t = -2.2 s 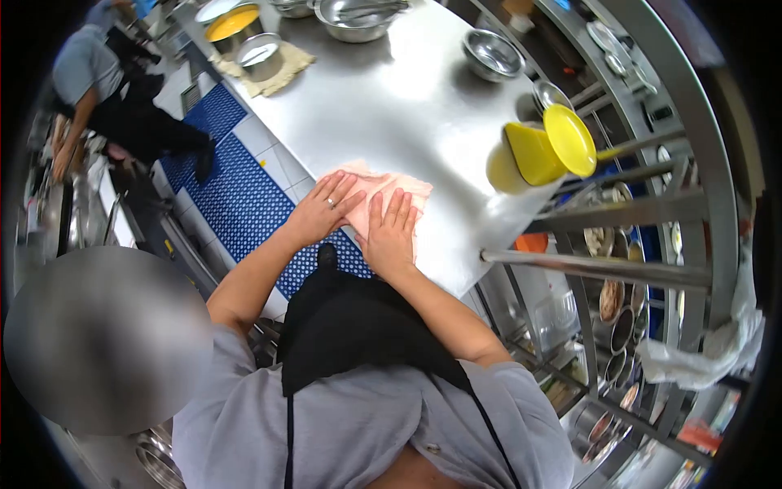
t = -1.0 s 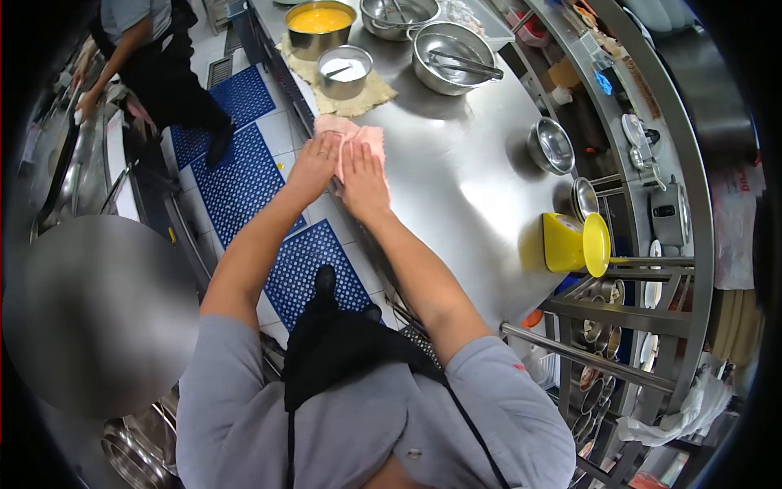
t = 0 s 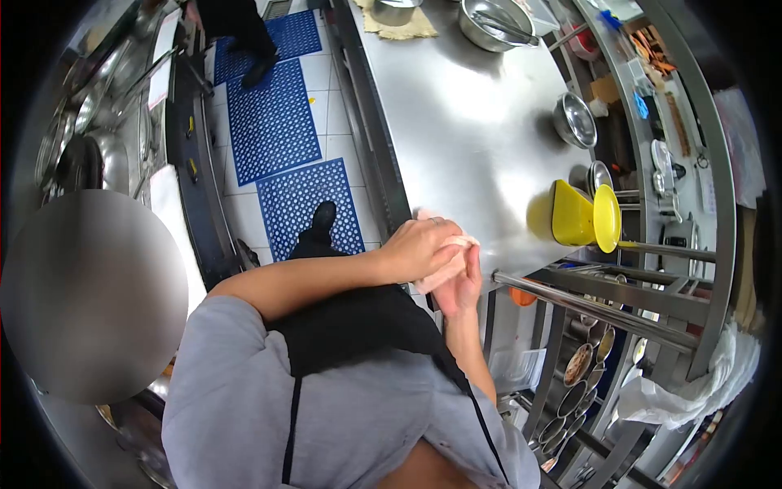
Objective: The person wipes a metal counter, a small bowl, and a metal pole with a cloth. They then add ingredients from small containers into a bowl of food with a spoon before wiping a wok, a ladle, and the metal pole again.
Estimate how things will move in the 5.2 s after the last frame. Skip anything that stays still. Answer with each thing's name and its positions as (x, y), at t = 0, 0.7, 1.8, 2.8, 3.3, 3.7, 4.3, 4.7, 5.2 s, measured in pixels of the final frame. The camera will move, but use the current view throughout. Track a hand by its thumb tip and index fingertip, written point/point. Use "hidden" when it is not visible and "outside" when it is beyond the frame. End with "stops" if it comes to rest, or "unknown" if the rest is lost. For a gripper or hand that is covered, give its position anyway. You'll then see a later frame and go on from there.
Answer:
pink cloth: (445, 259) (444, 230) (476, 315) (486, 297) (566, 296) (586, 310) (489, 309) (498, 320) (603, 340)
left hand: (453, 249)/(455, 235) (296, 283)/(294, 265) (271, 338)/(273, 325) (261, 337)/(264, 323) (269, 326)/(277, 313) (321, 336)/(328, 326) (441, 352)/(443, 334) (501, 308)/(510, 296) (602, 339)/(624, 327)
right hand: (481, 246)/(449, 227) (460, 224)/(445, 201) (494, 313)/(493, 301) (503, 295)/(495, 287) (583, 298)/(567, 287) (620, 330)/(601, 305) (493, 306)/(504, 292) (525, 361)/(526, 331) (484, 369)/(481, 363)

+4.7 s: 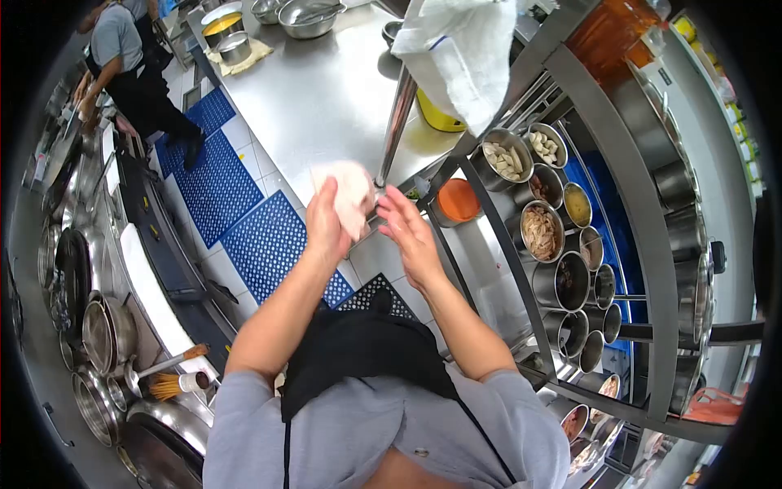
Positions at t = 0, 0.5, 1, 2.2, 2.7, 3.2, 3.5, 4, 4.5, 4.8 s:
pink cloth: (348, 193) (406, 108) (407, 77) (421, 84) (432, 50) (412, 116) (393, 157) (369, 219) (404, 167) (407, 112)
left hand: (334, 175)/(349, 167) (415, 112)/(404, 73) (423, 85)/(419, 71) (419, 42)/(422, 42) outside/(419, 22) (407, 115)/(410, 108) (393, 165)/(394, 157) (345, 205)/(369, 201) (365, 237)/(375, 208) (325, 248)/(329, 236)
right hand: (393, 214)/(390, 191) (429, 287)/(426, 284) (416, 282)/(415, 277) (418, 246)/(425, 234) (415, 292)/(418, 288) (411, 314)/(413, 310) (415, 313)/(417, 311) (400, 235)/(396, 227) (412, 168)/(436, 139) (413, 88)/(405, 91)

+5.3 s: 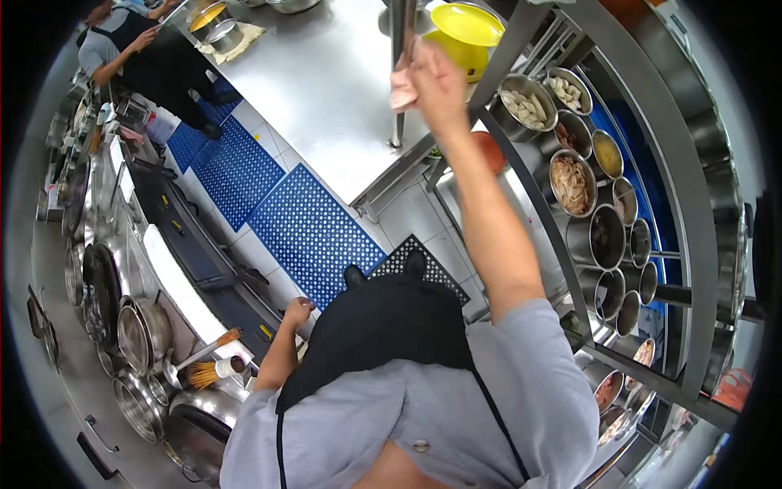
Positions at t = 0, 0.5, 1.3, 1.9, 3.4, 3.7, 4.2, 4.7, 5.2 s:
pink cloth: (406, 87) (426, 182) (404, 161) (383, 256) hidden hidden hidden (706, 298) (705, 154)
left hand: (313, 306)/(309, 303) (322, 272)/(319, 265) (309, 250)/(309, 243) (378, 253)/(383, 248) (404, 243)/(403, 246) (373, 238)/(370, 241) (371, 229)/(369, 233) (358, 246)/(356, 241) (350, 259)/(347, 254)
right hand: (408, 75)/(398, 55) (430, 163)/(428, 167) (408, 144)/(400, 153) (386, 245)/(379, 240) unknown

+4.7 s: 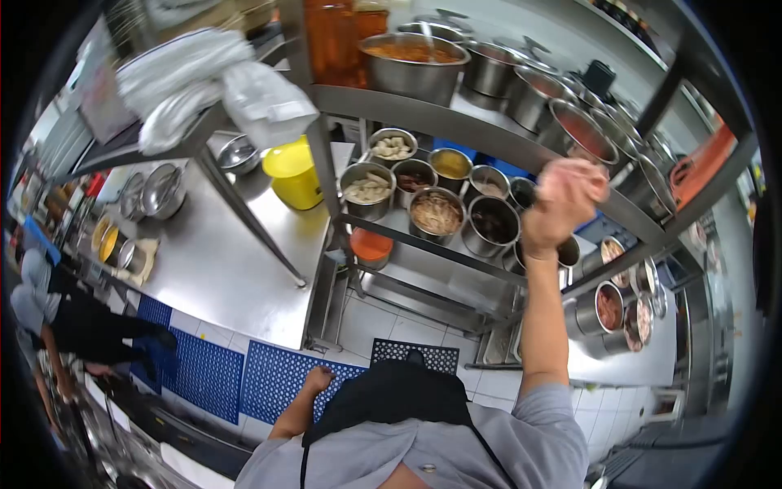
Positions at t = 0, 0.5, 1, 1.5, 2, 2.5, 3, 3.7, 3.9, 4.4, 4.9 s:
pink cloth: (572, 182) (467, 110) (370, 90) (624, 203) (525, 333) (498, 323) (539, 304) (550, 313) (563, 330) (581, 341) (588, 345)
left hand: (333, 375)/(329, 373) (334, 388)/(331, 386) (328, 392)/(326, 392) (314, 381)/(313, 381) (323, 372)/(321, 370) (324, 377)/(324, 378) (319, 371)/(320, 372) (328, 368)/(330, 366) (328, 375)/(329, 375) (340, 366)/(338, 364) (328, 367)/(326, 366)
right hand: (547, 182)/(555, 168) (426, 141)/(419, 131) (360, 134)/(364, 128) (620, 227)/(624, 216) (560, 317)/(548, 309) (521, 321)/(510, 313) (558, 300)/(558, 302) (548, 319)/(556, 315) (562, 337)/(568, 333) (581, 339)/(585, 344) (582, 344)/(589, 346)

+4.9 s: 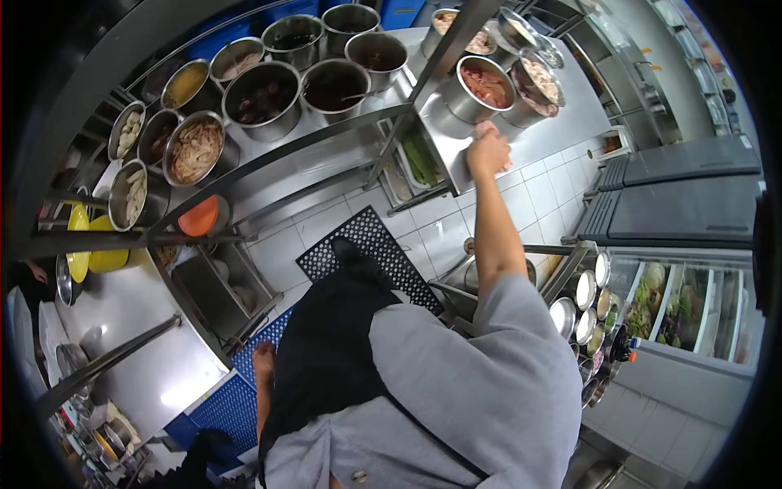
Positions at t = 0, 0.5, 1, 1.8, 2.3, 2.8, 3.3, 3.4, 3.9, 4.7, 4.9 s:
pink cloth: (489, 134) (412, 194) (395, 260) (301, 250) (273, 351) (190, 292) (191, 302) (182, 301) (168, 332) (85, 394) (180, 321)
left hand: (272, 344)/(271, 343) (275, 338)/(274, 334) (285, 368)/(283, 367) (341, 360)/(341, 359) (286, 350)/(277, 345) (312, 387)/(305, 380) (310, 399)/(304, 392) (307, 403)/(301, 395) (290, 393)/(285, 386) (295, 383)/(291, 378) (307, 376)/(305, 371)
right hand: (480, 137)/(492, 134) (419, 200)/(414, 189) (392, 249)/(408, 248) (287, 245)/(299, 241) (285, 345)/(275, 345) (181, 284)/(181, 289) (184, 306)/(184, 306) (174, 298)/(175, 303) (161, 334)/(155, 327) (71, 392)/(67, 396) (178, 325)/(177, 318)

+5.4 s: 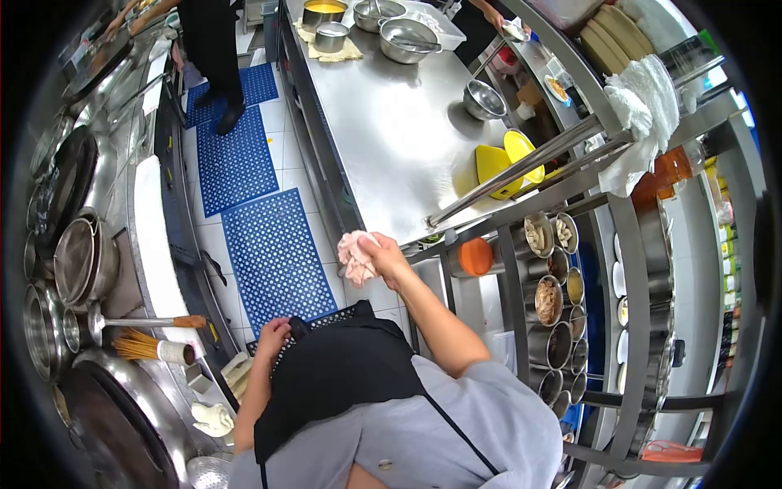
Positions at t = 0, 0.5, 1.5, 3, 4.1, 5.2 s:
pink cloth: (357, 256) (386, 138) (425, 74) stops
pale yellow cloth: (241, 377) (241, 377) (241, 377) (250, 391) (244, 380) (244, 380)
left hand: (287, 327)/(289, 322) (265, 341)/(266, 342) (266, 329)/(273, 341) (242, 405)/(241, 395) (319, 419)/(322, 419) (309, 408)/(306, 406)
right hand: (360, 238)/(354, 242) (391, 128)/(392, 124) (396, 89)/(395, 92) (236, 397)/(245, 400) (324, 326)/(323, 318) (336, 312)/(334, 309)

